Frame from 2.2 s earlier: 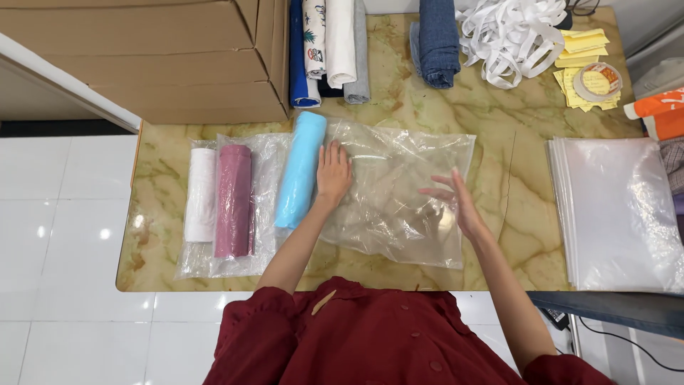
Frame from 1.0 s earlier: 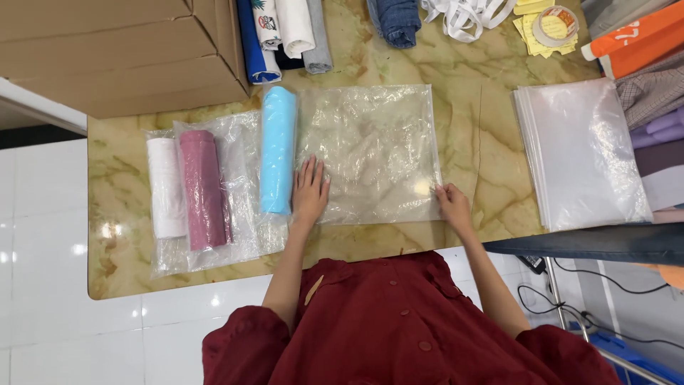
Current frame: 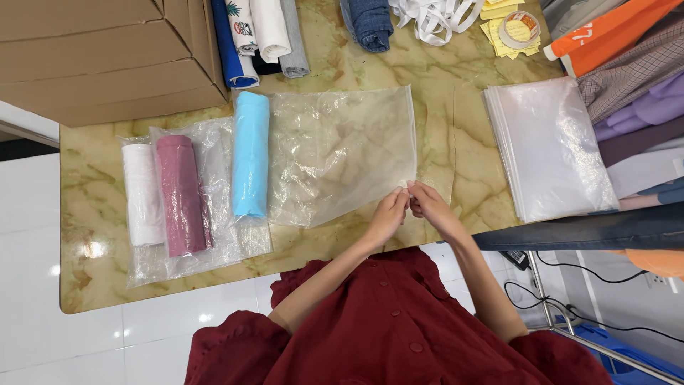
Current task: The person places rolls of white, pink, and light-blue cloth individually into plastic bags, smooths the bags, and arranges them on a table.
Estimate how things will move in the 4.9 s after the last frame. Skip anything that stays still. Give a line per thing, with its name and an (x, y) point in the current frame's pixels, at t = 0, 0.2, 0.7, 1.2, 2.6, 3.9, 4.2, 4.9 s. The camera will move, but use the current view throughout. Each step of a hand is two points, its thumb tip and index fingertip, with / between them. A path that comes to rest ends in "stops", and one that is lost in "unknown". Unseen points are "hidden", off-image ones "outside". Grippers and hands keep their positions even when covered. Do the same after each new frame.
clear plastic bag with light-blue cloth roll: (310, 157) (308, 157) (308, 156) (303, 160) (313, 160) (334, 165) (334, 164) (341, 89)
left hand: (406, 191)/(408, 207) (408, 193)/(407, 208) (398, 200)/(396, 214) (374, 203)/(381, 216) (222, 171)/(233, 173) (240, 134)/(248, 147) (241, 133)/(247, 142) (247, 88)/(249, 91)
right hand: (408, 185)/(404, 196) (409, 185)/(405, 196) (417, 121)/(411, 133) (420, 81)/(420, 96) (388, 79)/(384, 81) (445, 108)/(436, 122) (430, 122)/(424, 149) (443, 71)/(438, 78)

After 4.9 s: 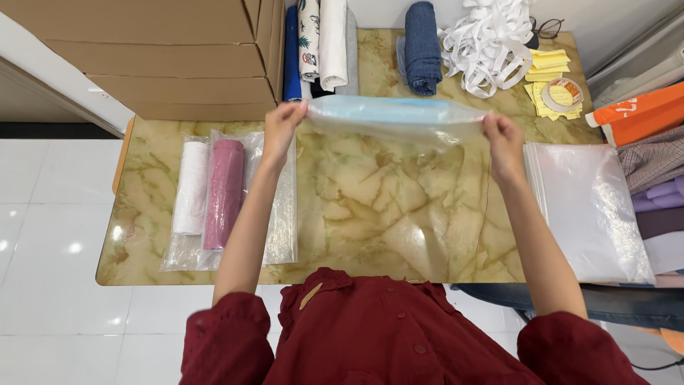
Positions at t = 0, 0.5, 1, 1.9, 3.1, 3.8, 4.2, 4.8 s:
clear plastic bag with light-blue cloth roll: (390, 115) (379, 175) (383, 182) stops
left hand: (308, 102)/(308, 105) (314, 198)/(307, 203) (326, 193)/(319, 196) (381, 215)/(381, 197) (339, 198)/(327, 179) (330, 189)/(321, 179) (332, 172)/(324, 166) (324, 168)/(324, 167)
right hand: (488, 113)/(483, 119) (442, 207)/(441, 217) (438, 214)/(442, 218) (381, 213)/(374, 192) (420, 215)/(435, 194) (411, 210)/(427, 193) stops

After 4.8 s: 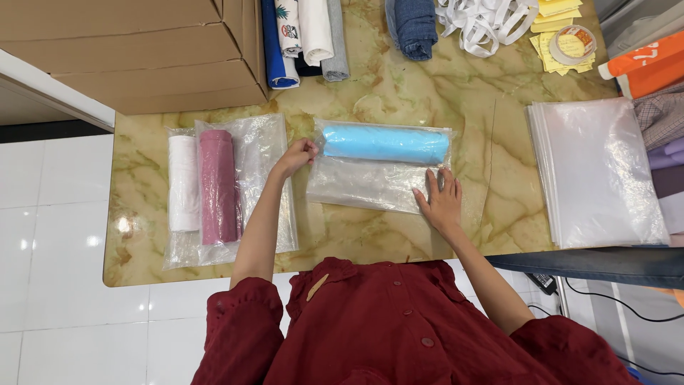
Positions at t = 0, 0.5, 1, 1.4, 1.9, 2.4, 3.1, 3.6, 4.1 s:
clear plastic bag with light-blue cloth roll: (383, 158) (383, 157) (384, 158) (383, 156) (384, 150) (386, 150) (382, 149) (388, 167) (285, 183)
left hand: (319, 149)/(319, 148) (321, 161)/(317, 163) (318, 155)/(313, 159) (314, 153)/(306, 151) (340, 162)/(321, 143) (353, 164)/(327, 148) (387, 155)/(386, 113) (393, 168)/(384, 138) (286, 180)/(250, 169)
right hand: (412, 190)/(428, 171) (412, 190)/(428, 170) (414, 190)/(430, 170) (413, 189)/(429, 169) (408, 182)/(430, 164) (412, 179)/(439, 161) (437, 175)/(452, 156) (440, 152)/(455, 146) (388, 167)/(390, 159)

